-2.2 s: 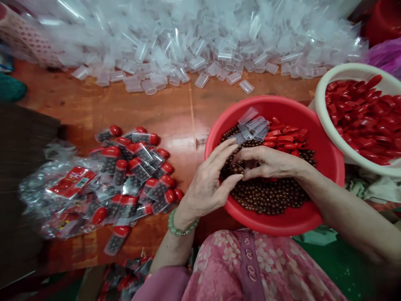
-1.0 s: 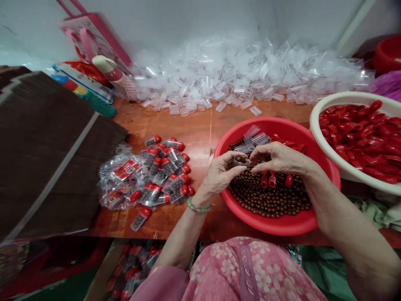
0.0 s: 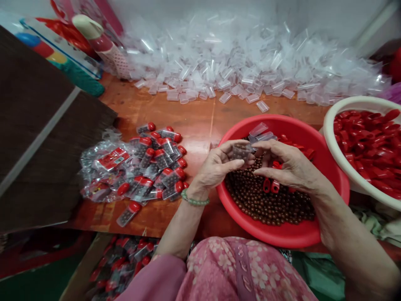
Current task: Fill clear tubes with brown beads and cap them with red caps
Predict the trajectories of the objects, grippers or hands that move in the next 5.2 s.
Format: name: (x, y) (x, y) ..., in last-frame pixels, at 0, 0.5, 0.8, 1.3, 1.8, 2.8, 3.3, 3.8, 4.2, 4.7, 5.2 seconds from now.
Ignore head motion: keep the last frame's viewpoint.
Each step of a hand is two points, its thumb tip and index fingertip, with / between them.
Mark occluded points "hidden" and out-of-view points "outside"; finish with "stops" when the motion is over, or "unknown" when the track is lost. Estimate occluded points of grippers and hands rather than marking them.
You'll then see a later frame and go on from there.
clear plastic tube: (240, 154) (244, 161) (242, 157) (244, 161) (248, 170) (243, 168) (244, 165) (247, 165) (245, 170) (245, 165) (244, 164)
red cap: (275, 186) (275, 186) (272, 184) (287, 164) (277, 166) (264, 176) (260, 171) (270, 160) (252, 158) (267, 156) (254, 151)
left hand: (252, 167)/(255, 147) (253, 166)/(253, 154) (249, 165)/(250, 149) (252, 174)/(254, 148) (259, 182)/(260, 157) (262, 177)/(255, 165) (256, 183)/(259, 158) (256, 182)/(262, 161) (258, 183)/(263, 173) (257, 174)/(262, 165) (258, 175)/(263, 166)
right hand: (253, 170)/(248, 151) (272, 165)/(265, 161) (281, 184)/(270, 185) (287, 169)/(284, 163) (280, 171)/(272, 162) (264, 183)/(260, 169) (264, 178)/(256, 155) (273, 165)/(268, 152) (257, 160)/(248, 151) (278, 162)/(269, 149) (262, 156)/(255, 147)

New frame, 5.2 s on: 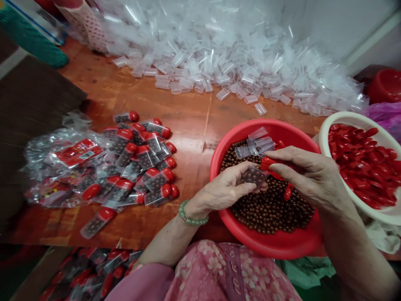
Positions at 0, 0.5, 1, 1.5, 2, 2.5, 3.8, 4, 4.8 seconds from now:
clear plastic tube: (254, 176) (253, 175) (253, 173) (251, 174) (250, 173) (248, 174) (105, 160) stops
red cap: (268, 164) (275, 168) (262, 161) (260, 165) (256, 163) (254, 164) (105, 152) stops
left hand: (266, 187)/(269, 176) (264, 186)/(267, 175) (260, 183)/(268, 171) (257, 181)/(261, 179) (258, 179)/(262, 179) (260, 181)/(263, 178) unknown
right hand: (270, 166)/(262, 156) (277, 174)/(268, 163) (263, 162)/(260, 151) (251, 181)/(253, 158) (245, 181)/(250, 154) (248, 183)/(251, 150) (266, 183)/(252, 183) (259, 186)/(252, 186) (244, 166)/(241, 168)

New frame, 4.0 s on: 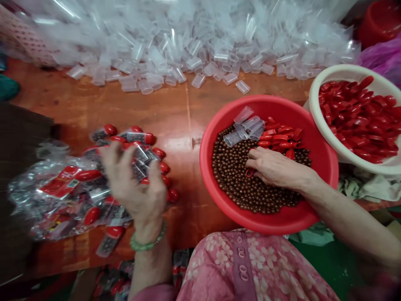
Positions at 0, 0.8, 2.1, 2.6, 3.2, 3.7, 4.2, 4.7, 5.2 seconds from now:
clear plastic tube: hidden hidden (240, 164) (237, 163) (238, 165) (234, 159) (238, 152) (240, 137) (232, 148)
left hand: (175, 158)/(171, 137) (213, 160)/(221, 142) (243, 173)/(240, 145) (246, 171)/(247, 152) (248, 174)/(246, 170) (243, 168)/(247, 158) (239, 168)/(236, 133) (229, 157)/(228, 134) (232, 158)/(232, 135)
right hand: (256, 169)/(249, 170) (236, 153)/(235, 155) (243, 178)/(228, 159) (243, 166)/(238, 159) (244, 171)/(254, 163) (243, 175)/(232, 144) (238, 160)/(224, 148) (246, 144)/(231, 129) (244, 147)/(231, 136)

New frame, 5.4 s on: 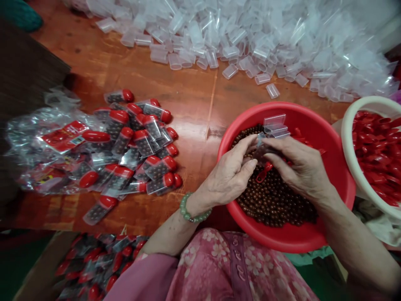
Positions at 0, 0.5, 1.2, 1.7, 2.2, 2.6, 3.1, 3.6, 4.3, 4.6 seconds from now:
clear plastic tube: (260, 150) (259, 152) (260, 158) (260, 159) (263, 159) (263, 163) (263, 161) (264, 161) (252, 155) (249, 157)
red cap: hidden hidden hidden hidden hidden hidden hidden (280, 171) (275, 160) (268, 166)
left hand: (257, 162)/(264, 136) (256, 164)/(266, 137) (262, 168)/(275, 151) (262, 169)/(272, 155) (263, 167)/(272, 160) (263, 169)/(267, 169) (268, 171)/(270, 163) (263, 171)/(268, 161) (264, 172)/(262, 150) (271, 177)/(260, 147)
right hand: (270, 154)/(261, 138) (270, 154)/(260, 138) (272, 153)/(263, 145) (269, 163)/(264, 151) (264, 170)/(263, 154) (264, 174)/(273, 170) (272, 177)/(271, 137) unknown

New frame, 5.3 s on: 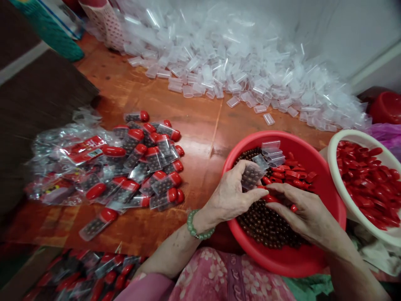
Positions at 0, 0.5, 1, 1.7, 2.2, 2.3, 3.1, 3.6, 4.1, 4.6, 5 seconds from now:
clear plastic tube: (251, 177) (249, 174) (250, 176) (255, 180) (256, 178) (253, 177) (255, 183) (258, 186) (164, 162) (170, 176) (170, 176)
red cap: (269, 198) (279, 186) (265, 181) (264, 169) (260, 169) (256, 167) (258, 173) (260, 177) (165, 150) (159, 185) (159, 185)
clear plastic tube: hidden hidden hidden hidden hidden hidden hidden hidden (276, 157) (261, 156) (257, 164)
left hand: (271, 192)/(262, 174) (266, 185)/(259, 171) (268, 188)/(260, 173) (261, 188)/(261, 184) (261, 186)/(259, 188) (260, 182)/(258, 185) (269, 189)/(269, 188) (272, 197)/(265, 192) (182, 161)/(181, 156) (220, 168)/(221, 154) (235, 172)/(234, 154)
right hand: (271, 203)/(264, 189) (280, 189)/(284, 180) (265, 189)/(266, 176) (266, 174)/(267, 163) (256, 187)/(260, 163) (246, 195)/(256, 160) (250, 192)/(256, 163) (244, 199)/(251, 167) (278, 163)/(275, 153) (261, 148)/(262, 148) (254, 167)/(248, 167)

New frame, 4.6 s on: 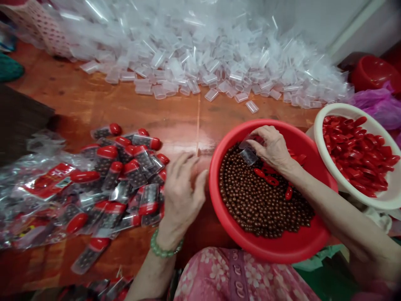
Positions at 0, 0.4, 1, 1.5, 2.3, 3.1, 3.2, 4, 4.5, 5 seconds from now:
clear plastic tube: (249, 149) (247, 157) (242, 170) (241, 177) (239, 190) (257, 173) (259, 173) (260, 179) (258, 177) (251, 173)
left hand: (205, 173)/(202, 158) (222, 173)/(218, 155) (221, 173)/(218, 157) (222, 174)/(219, 157) (221, 174)/(219, 158) (242, 185)/(245, 164) (248, 188)/(250, 160) (258, 187)/(264, 172) (259, 185)/(263, 167) (257, 183)/(258, 153)
right hand: (248, 140)/(249, 140) (243, 162)/(237, 162) (241, 190)/(238, 194) (244, 171)/(241, 174) (238, 204)/(231, 191) (255, 192)/(245, 169) (257, 192)/(245, 169) (260, 191)/(249, 178) (265, 188)/(255, 170) (280, 173)/(269, 158)

